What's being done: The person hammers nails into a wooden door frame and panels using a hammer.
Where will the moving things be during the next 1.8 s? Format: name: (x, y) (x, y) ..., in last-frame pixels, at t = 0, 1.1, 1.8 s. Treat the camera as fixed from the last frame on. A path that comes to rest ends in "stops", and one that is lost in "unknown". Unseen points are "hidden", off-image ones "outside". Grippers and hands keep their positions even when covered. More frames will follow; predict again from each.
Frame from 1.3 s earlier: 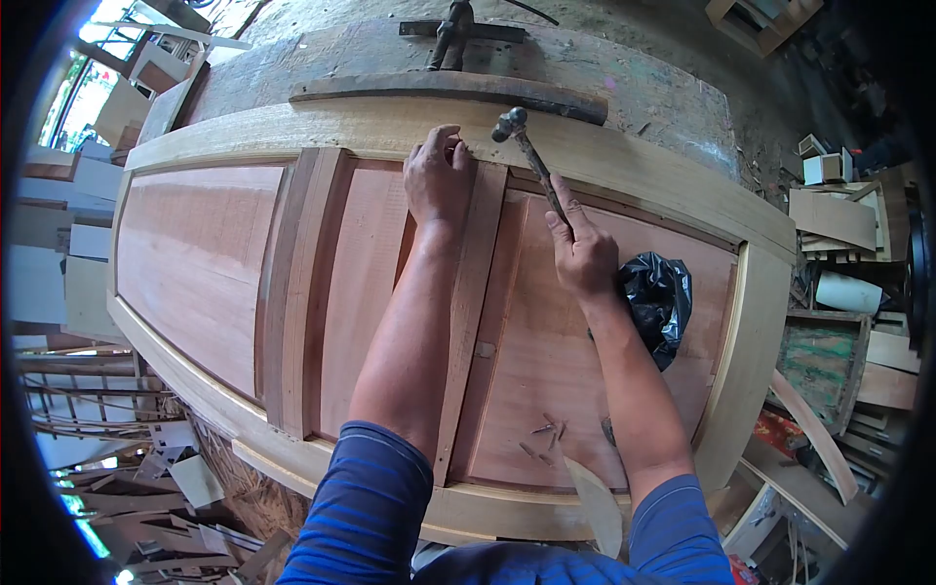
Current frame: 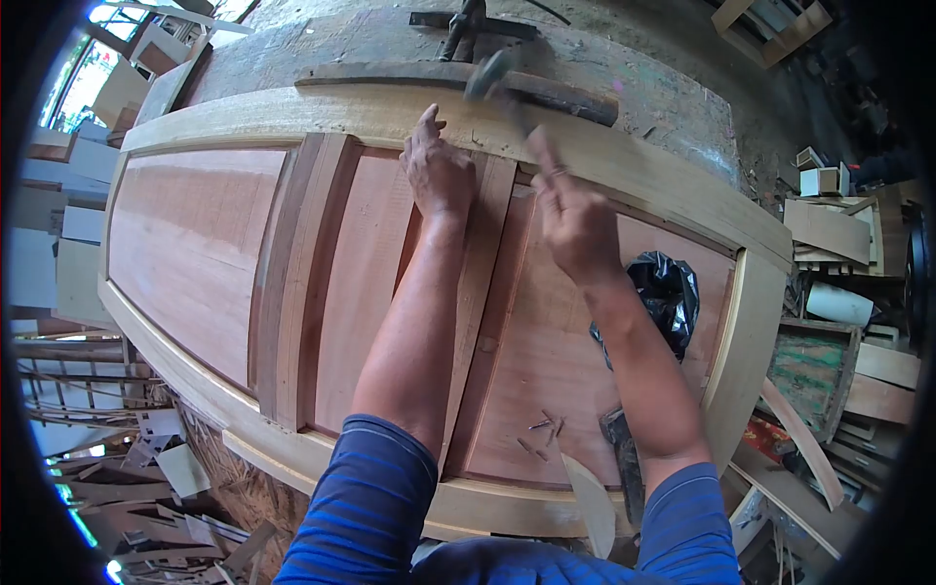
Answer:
hammer with wooden handle: (519, 117) (498, 132) (510, 122)

